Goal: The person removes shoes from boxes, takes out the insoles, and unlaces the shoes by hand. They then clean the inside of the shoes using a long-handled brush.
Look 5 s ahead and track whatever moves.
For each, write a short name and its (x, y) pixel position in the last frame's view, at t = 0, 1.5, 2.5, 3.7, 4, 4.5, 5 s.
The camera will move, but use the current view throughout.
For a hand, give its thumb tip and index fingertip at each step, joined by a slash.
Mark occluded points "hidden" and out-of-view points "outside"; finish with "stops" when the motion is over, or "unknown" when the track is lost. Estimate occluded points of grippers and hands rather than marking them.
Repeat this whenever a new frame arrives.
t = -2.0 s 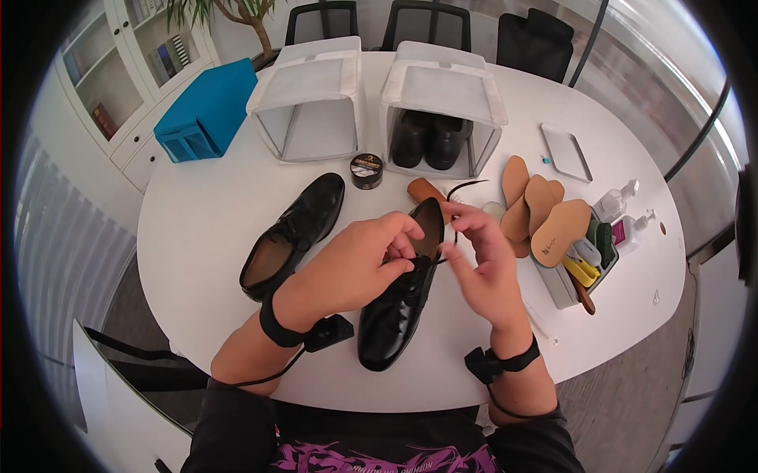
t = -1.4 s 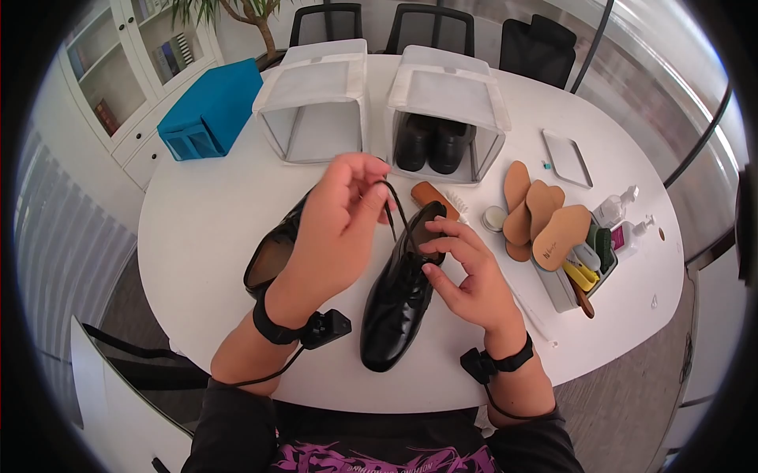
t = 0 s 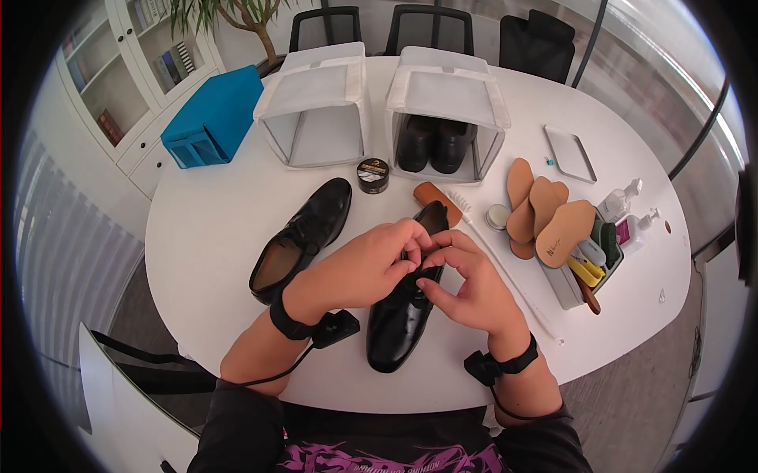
black shoelace: (420, 265) (427, 247) (425, 264) (410, 267) (398, 267) (414, 266) (415, 271)
left hand: (412, 265)/(425, 247) (413, 245)/(415, 249) (422, 277)/(417, 263) (410, 253)/(407, 228) (398, 220)/(402, 208) (411, 265)/(406, 250) (409, 265)/(411, 256)
right hand: (421, 287)/(426, 267) (439, 261)/(438, 262) (434, 264)/(429, 259) (424, 290)/(433, 268) (427, 285)/(432, 270) stops

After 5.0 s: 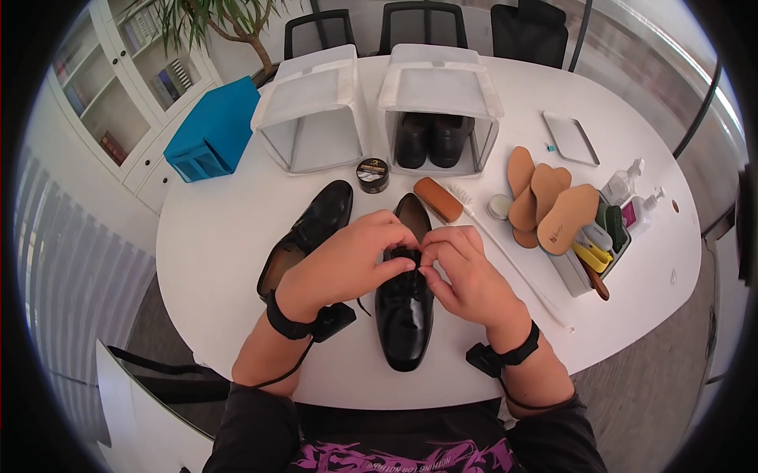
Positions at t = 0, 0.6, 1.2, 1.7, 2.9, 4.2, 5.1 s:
black shoelace: (415, 266) (415, 273) (421, 272) (421, 274) (418, 254) (411, 278) (428, 281)
left hand: (407, 261)/(408, 251) (404, 255)/(401, 252) (397, 251)/(394, 249) (388, 255)/(387, 256) (381, 270)/(382, 260) (384, 272)/(374, 265) (360, 252)/(361, 259)
right hand: (427, 273)/(428, 265) (425, 277)/(427, 259) (420, 276)/(436, 263) (435, 255)/(423, 269) (443, 246)/(445, 226) (402, 309)/(406, 288) (454, 287)/(461, 293)

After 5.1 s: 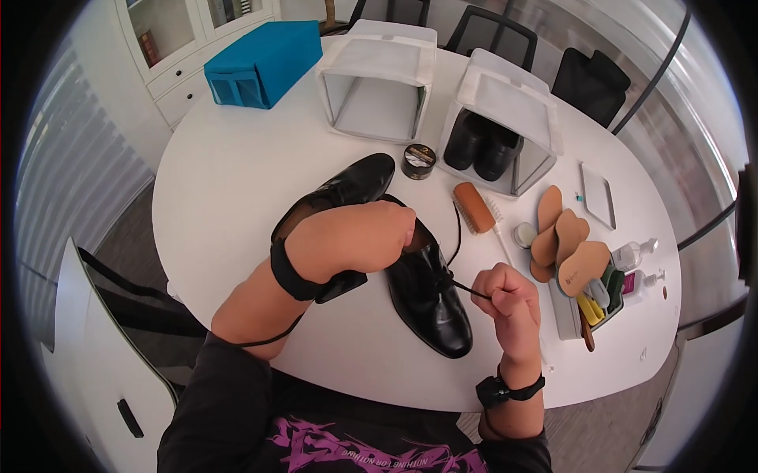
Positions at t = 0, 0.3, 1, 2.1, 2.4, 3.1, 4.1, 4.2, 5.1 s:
black leather dress shoe: (422, 281) (418, 277) (422, 279) (404, 296) (398, 295) (396, 296) (389, 289) stops
black shoelace: (459, 284) (468, 293) (439, 261) (413, 288) (408, 289) (395, 283) (424, 312) (424, 312) (412, 294)
left hand: (398, 234)/(394, 241) (391, 228)/(391, 236) (426, 266)/(420, 254) (399, 291)/(404, 289) (399, 288)/(398, 285) (366, 273)/(356, 273) (387, 285)/(389, 268) (388, 282)/(392, 263) (399, 300)/(397, 292)
right hand: (485, 297)/(491, 304) (484, 297)/(491, 318) (449, 270)/(442, 258) (418, 301)/(421, 280) (418, 301)/(414, 287) (412, 298)/(415, 290) (454, 269)/(454, 265) (442, 277)/(438, 269) (418, 292)/(417, 284)

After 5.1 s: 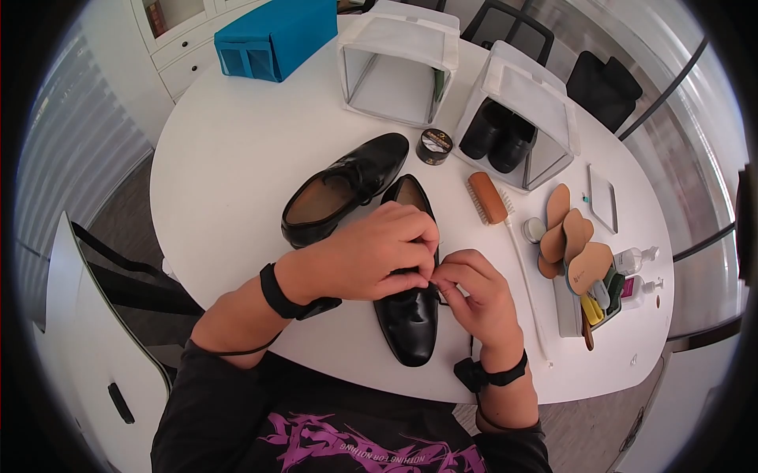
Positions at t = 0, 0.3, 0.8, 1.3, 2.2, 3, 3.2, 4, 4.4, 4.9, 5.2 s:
black leather dress shoe: (407, 278) (404, 279) (403, 275) (401, 273) (418, 282) (421, 277) (423, 273) (418, 261) (419, 263) (409, 276) (418, 269)
black shoelace: (431, 283) (427, 272) (368, 237) (361, 214) (438, 267) (446, 274) (454, 278) (483, 263) (444, 258) (438, 267) (438, 266)
left hand: (417, 288)/(417, 280) (412, 267)/(405, 266) (367, 167)/(367, 132) (336, 152)/(381, 159) (416, 266)/(441, 237) (416, 274)/(430, 242) (414, 267)/(426, 237) (404, 250)/(411, 223) (421, 270)/(422, 259) (423, 258)/(427, 253) (426, 267)/(429, 260)
right hand: (436, 281)/(436, 273) (434, 280)/(432, 271) (427, 278)/(438, 271) (428, 279)/(437, 278) (444, 277)/(468, 260) (450, 272)/(458, 270) (466, 275)/(470, 274) (568, 267)/(557, 275) (449, 273)/(452, 266) (438, 278)/(445, 265) (441, 277)/(443, 264)

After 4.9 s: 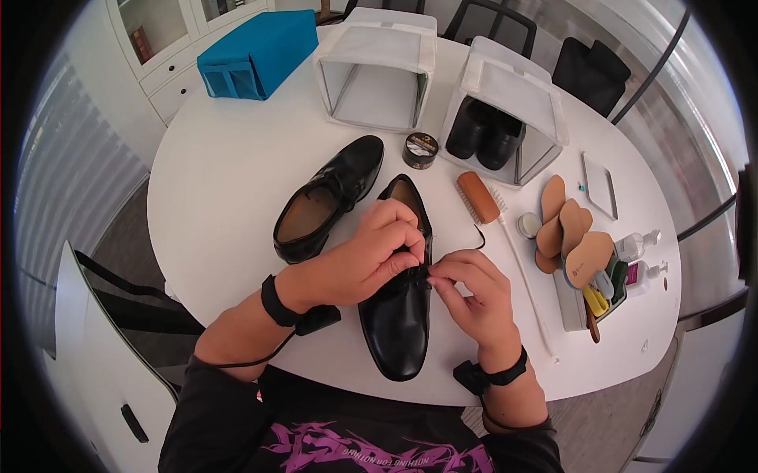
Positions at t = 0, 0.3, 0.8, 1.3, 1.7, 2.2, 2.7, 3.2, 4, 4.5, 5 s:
black leather dress shoe: (398, 284) (406, 276) (407, 277) (419, 262) (427, 255) (434, 249) (434, 249) (431, 252) (420, 278) (424, 284) (437, 273)
black shoelace: (426, 273) (426, 272) (421, 272) (378, 252) (378, 252) (435, 254) (434, 252) (434, 255) (432, 271) (436, 279) (429, 280)
left hand: (411, 265)/(413, 260) (415, 274)/(416, 267) (406, 276)/(400, 273) (312, 243)/(313, 253) (356, 232)/(329, 240) (404, 245)/(417, 237) (419, 255)/(422, 241) (413, 245)/(422, 242) (418, 291)/(416, 281) (424, 296)/(426, 292) (425, 293)/(413, 287)
right hand: (428, 284)/(434, 271) (431, 282)/(431, 269) (438, 276)/(438, 259) (458, 268)/(464, 257) (469, 261)/(476, 248) (451, 262)/(458, 255) (443, 256)/(450, 247) (443, 260)/(455, 252) (450, 263)/(459, 244) (442, 284)/(451, 260) (454, 273)/(472, 265)

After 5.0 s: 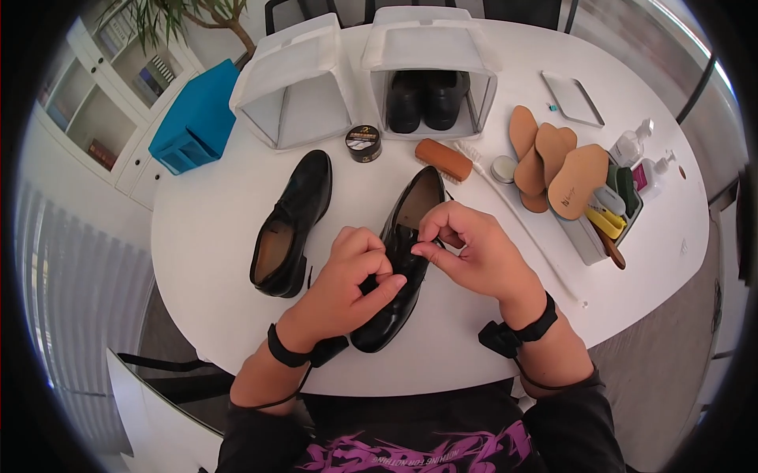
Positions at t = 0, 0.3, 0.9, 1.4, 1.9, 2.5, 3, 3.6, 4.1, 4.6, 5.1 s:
black leather dress shoe: (399, 261) (402, 269) (415, 270) (410, 275) (408, 267) (408, 258) (413, 257) (411, 252) (409, 251) (404, 248) (398, 256)
black shoelace: (396, 270) (400, 272) (417, 287) (404, 275) (379, 294) (345, 285) (355, 300) (410, 263) (405, 259) (369, 273) (405, 253)
left hand: (397, 284)/(381, 283) (390, 287)/(378, 292) (407, 292)/(409, 291) (375, 291)/(408, 277) (327, 329)/(334, 333) (310, 287)/(313, 308) (273, 325)/(279, 338) (410, 282)/(407, 260) (413, 273)/(402, 252) (367, 278)/(366, 275) (385, 268)/(392, 251)
right hand: (418, 254)/(432, 239) (427, 247)/(445, 236) (462, 240)/(442, 237) (434, 269)/(438, 262) (429, 257)/(438, 253) (433, 247)/(444, 244) (435, 247)/(445, 245) (429, 244)/(437, 241) (420, 242)/(428, 239) (421, 243)/(431, 237) (423, 249)/(440, 245)

